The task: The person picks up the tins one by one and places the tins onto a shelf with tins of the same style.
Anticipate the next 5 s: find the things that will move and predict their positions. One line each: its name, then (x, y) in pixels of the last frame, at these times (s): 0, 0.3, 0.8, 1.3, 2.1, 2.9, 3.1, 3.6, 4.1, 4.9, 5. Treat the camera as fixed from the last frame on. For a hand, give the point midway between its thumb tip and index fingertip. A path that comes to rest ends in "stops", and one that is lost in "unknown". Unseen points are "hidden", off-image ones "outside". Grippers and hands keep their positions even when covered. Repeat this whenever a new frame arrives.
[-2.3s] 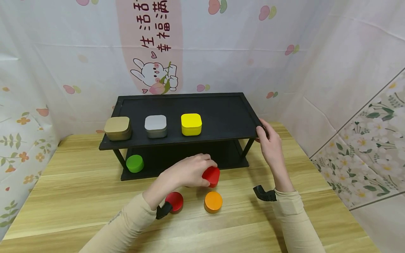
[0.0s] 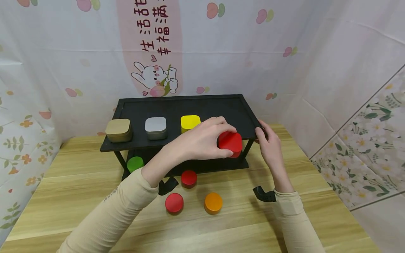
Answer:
red square tin: (230, 144) (231, 137) (231, 126) (228, 124) (228, 124) stops
left hand: (235, 144) (236, 136) (236, 125) (232, 122) (232, 122) (230, 121) (229, 121) (229, 121) (230, 122) (228, 115) (227, 113)

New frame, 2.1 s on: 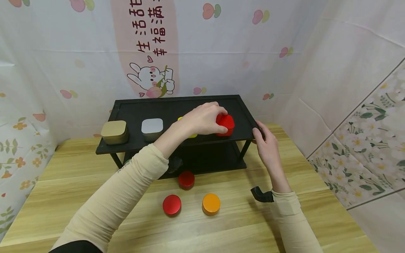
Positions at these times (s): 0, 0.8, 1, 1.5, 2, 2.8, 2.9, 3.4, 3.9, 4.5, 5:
left hand: (229, 123) (227, 122) (226, 122) (226, 122) (227, 122) (225, 115) (224, 114) (214, 119) (206, 136) (195, 164) (186, 177)

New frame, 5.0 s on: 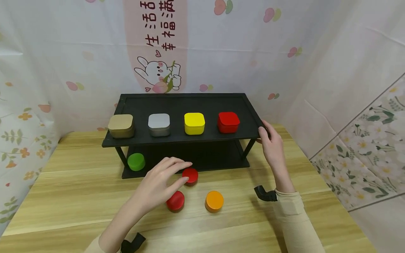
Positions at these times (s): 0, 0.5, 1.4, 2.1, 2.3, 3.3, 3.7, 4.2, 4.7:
red round tin: (175, 201) (175, 201) (175, 201) (175, 201) (175, 202) (175, 202) (172, 195) (167, 185) (165, 173)
left hand: (192, 174) (185, 181) (183, 191) (184, 200) (183, 203) (181, 204) (177, 197) (172, 186) (170, 173)

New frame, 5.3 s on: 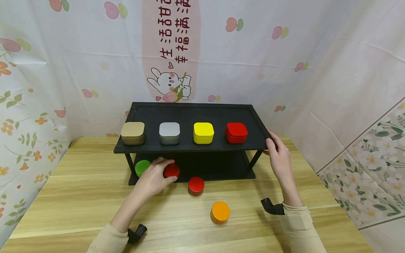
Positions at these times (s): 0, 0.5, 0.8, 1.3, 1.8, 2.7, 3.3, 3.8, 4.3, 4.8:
left hand: (177, 170) (176, 167) (176, 166) (175, 167) (175, 167) (178, 169) (188, 179) (196, 186) (199, 187) (201, 186)

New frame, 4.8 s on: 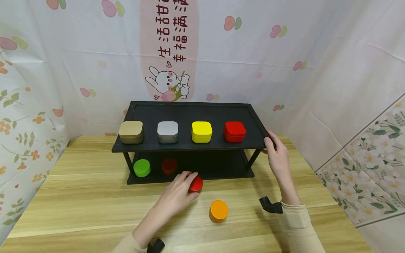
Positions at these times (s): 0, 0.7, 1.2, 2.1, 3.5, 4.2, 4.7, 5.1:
red round tin: (195, 185) (195, 184) (196, 184) (199, 173) (199, 165) stops
left hand: (200, 185) (200, 185) (201, 185) (204, 173) (204, 164) (204, 164) (204, 168) (208, 175)

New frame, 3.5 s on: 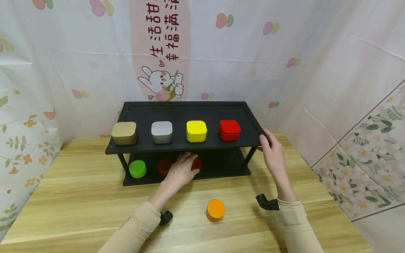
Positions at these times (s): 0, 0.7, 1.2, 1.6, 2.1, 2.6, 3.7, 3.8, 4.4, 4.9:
left hand: (200, 164) (200, 163) (200, 167) (204, 174) (211, 185) (217, 193) (223, 210) (223, 211) (221, 211) (223, 208)

